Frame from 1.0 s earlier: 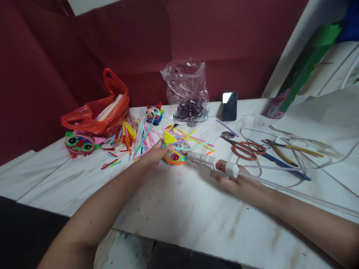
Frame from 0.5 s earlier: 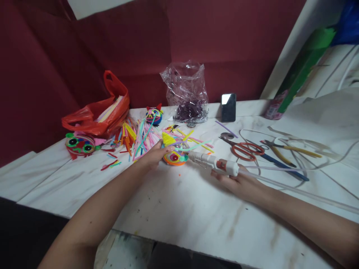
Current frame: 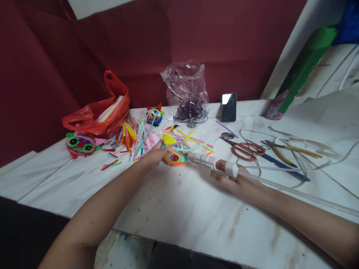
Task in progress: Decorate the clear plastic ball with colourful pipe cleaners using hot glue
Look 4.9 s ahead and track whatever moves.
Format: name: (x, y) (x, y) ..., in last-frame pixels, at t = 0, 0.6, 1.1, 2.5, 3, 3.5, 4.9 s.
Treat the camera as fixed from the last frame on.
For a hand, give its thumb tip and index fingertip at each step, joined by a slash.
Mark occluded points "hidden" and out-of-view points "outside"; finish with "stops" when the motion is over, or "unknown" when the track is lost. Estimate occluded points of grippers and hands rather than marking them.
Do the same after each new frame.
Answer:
white hot glue gun: (216, 163) (217, 161) (215, 165) (221, 155) (223, 157) (221, 154) (221, 154)

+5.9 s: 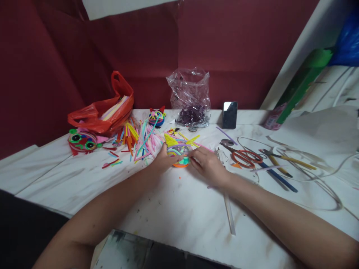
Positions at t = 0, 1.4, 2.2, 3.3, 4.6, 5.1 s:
right hand: (190, 158)/(188, 160) (192, 159)/(190, 161) (191, 158)/(192, 160) (193, 158)/(190, 160) (195, 153)/(189, 156) (198, 154)/(189, 156)

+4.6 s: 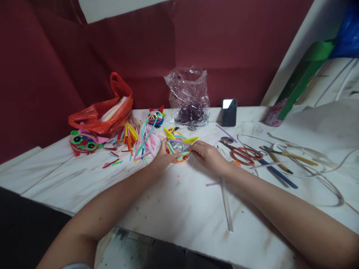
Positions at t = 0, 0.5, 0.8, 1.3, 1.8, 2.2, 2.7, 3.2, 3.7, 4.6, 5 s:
left hand: (182, 154)/(170, 137) (184, 156)/(170, 138) (183, 156)/(172, 139) (185, 160)/(171, 139) (183, 154)/(170, 138) (178, 152)/(167, 138) (179, 152)/(171, 138) (177, 150)/(174, 138) (176, 151)/(176, 138) (177, 153)/(173, 135) (179, 155)/(172, 136)
right hand: (193, 152)/(187, 154) (196, 153)/(187, 155) (193, 152)/(187, 154) (192, 153)/(188, 154) (193, 153)/(189, 152) (195, 150)/(188, 149) (194, 151)/(189, 152) (193, 150)/(191, 150) (190, 150)/(191, 151) (190, 150)/(193, 152) (194, 153)/(195, 154)

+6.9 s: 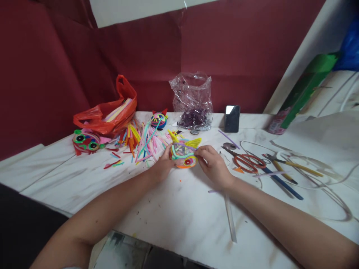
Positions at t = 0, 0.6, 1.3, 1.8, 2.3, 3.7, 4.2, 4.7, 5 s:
left hand: (183, 161)/(178, 144) (184, 159)/(174, 142) (180, 154)/(174, 142) (181, 154)/(175, 145) (183, 155)/(176, 146) (183, 158)/(177, 145) (184, 156)/(177, 144) (181, 153)/(175, 145) (182, 153)/(176, 145)
right hand: (199, 156)/(192, 157) (200, 158)/(193, 158) (189, 157)/(193, 153) (189, 160)/(193, 155) stops

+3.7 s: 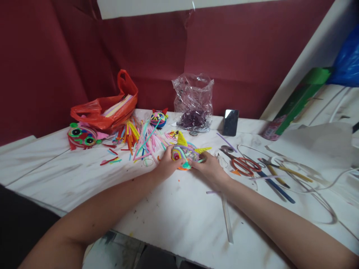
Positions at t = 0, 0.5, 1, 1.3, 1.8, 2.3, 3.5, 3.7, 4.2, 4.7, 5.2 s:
left hand: (183, 158)/(177, 145) (184, 156)/(177, 144) (181, 152)/(175, 144) (181, 153)/(175, 144) (184, 154)/(176, 144) (182, 153)/(177, 146) (182, 154)/(178, 145) (185, 156)/(178, 144) (183, 158)/(175, 145) (188, 162)/(177, 139) (190, 160)/(180, 138)

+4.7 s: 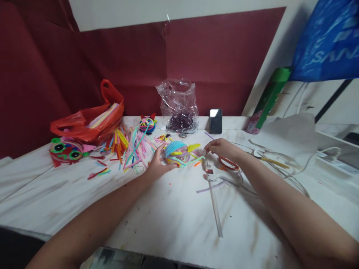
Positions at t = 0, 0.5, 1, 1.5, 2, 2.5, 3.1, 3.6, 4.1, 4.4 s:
clear ball decorated with pipe cleaners and yellow ears: (177, 154) (178, 153) (170, 156) (170, 161) (171, 161) (172, 159) (174, 157) (176, 159) stops
left hand: (177, 165)/(166, 144) (179, 163)/(169, 143) (168, 153)/(166, 150) (169, 161)/(164, 155) (168, 160)/(165, 155) unknown
right hand: (209, 149)/(205, 152) (194, 159)/(189, 160) (184, 156)/(180, 153) (184, 162)/(179, 161) (183, 162)/(179, 158) (184, 163)/(177, 157) (186, 156)/(180, 155) (185, 157)/(182, 159) stops

